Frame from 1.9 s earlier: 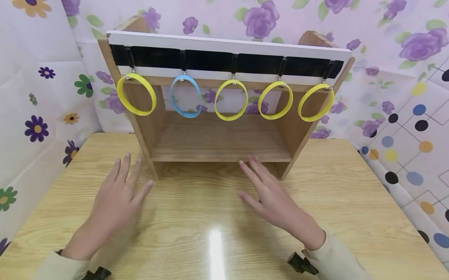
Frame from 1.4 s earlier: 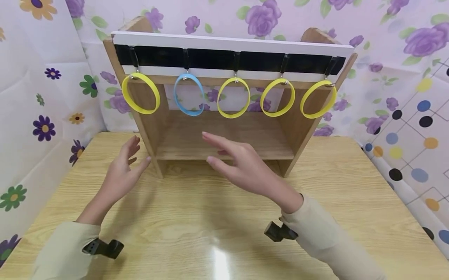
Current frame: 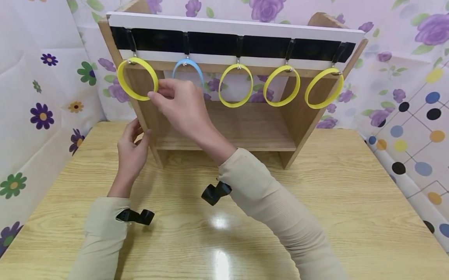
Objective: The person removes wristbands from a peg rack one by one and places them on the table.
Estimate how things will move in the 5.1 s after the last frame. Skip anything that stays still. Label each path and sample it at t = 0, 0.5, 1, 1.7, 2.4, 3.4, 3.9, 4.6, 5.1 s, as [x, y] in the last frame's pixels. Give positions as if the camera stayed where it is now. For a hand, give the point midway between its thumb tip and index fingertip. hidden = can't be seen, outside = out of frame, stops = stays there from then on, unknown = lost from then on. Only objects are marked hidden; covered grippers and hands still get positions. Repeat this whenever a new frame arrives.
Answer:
yellow wristband: [138, 79] [133, 71] [136, 77] [183, 137] [234, 157] [273, 169] [276, 174] [274, 174] [270, 174]
right hand: [151, 91] [148, 80] [157, 87] [198, 135] [243, 155] [279, 167] [282, 173] [280, 173] [282, 170]

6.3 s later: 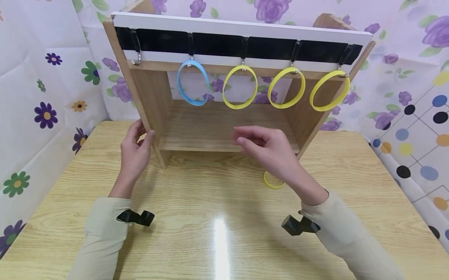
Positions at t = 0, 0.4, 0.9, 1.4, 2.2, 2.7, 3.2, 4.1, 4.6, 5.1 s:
blue wristband: [193, 82] [193, 82] [193, 82] [190, 84] [180, 77] [187, 80] [215, 109] [255, 148] [269, 156] [285, 161]
right hand: [233, 137] [217, 116] [209, 96] [200, 97] [196, 82] [204, 86] [231, 108] [264, 145] [275, 153] [292, 159]

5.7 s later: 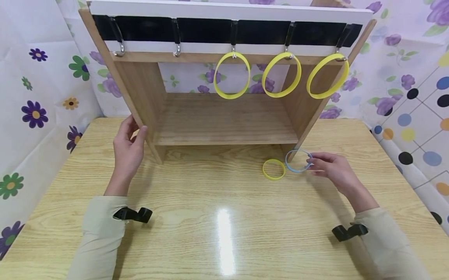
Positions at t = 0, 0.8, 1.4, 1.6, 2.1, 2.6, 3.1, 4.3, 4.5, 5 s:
blue wristband: [298, 161] [298, 170] [296, 171] stops
right hand: [303, 158] [304, 168] [302, 169] [303, 168] [306, 159] [293, 153] [272, 133] [230, 102] [228, 101] [230, 97]

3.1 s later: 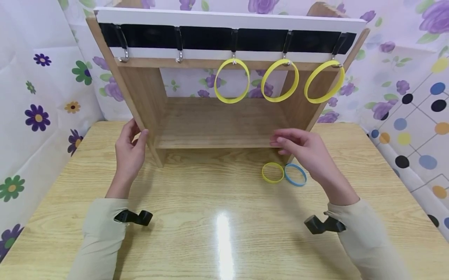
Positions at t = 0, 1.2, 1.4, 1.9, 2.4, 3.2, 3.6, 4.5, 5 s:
yellow wristband: [232, 81] [232, 81] [232, 81] [232, 81] [232, 74] [244, 109] [255, 133] [281, 155] [291, 160]
right hand: [271, 136] [230, 106] [229, 105] [231, 101] [234, 95] [249, 120] [260, 137] [285, 154] [296, 157]

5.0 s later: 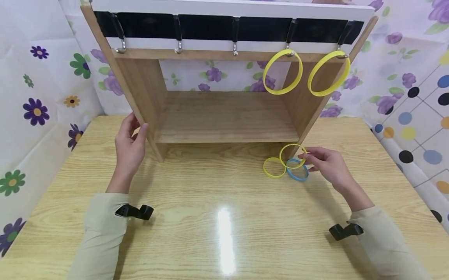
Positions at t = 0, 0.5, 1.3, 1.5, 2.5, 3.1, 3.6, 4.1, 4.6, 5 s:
yellow wristband: [293, 156] [304, 160] [321, 167] [321, 168] stops
right hand: [298, 152] [309, 156] [326, 164] [324, 166] [326, 160] [313, 141] [301, 118] [288, 102] [280, 91] [281, 90]

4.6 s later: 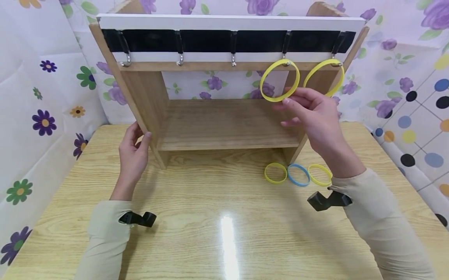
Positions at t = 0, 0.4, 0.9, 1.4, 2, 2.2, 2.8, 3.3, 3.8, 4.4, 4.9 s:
yellow wristband: [279, 80] [277, 81] [278, 70] [268, 99] [265, 134] [266, 146] [274, 174] [278, 196] stops
right hand: [278, 98] [278, 97] [283, 85] [275, 104] [272, 134] [273, 144] [280, 170] [286, 187] [285, 189] [285, 188] [290, 175]

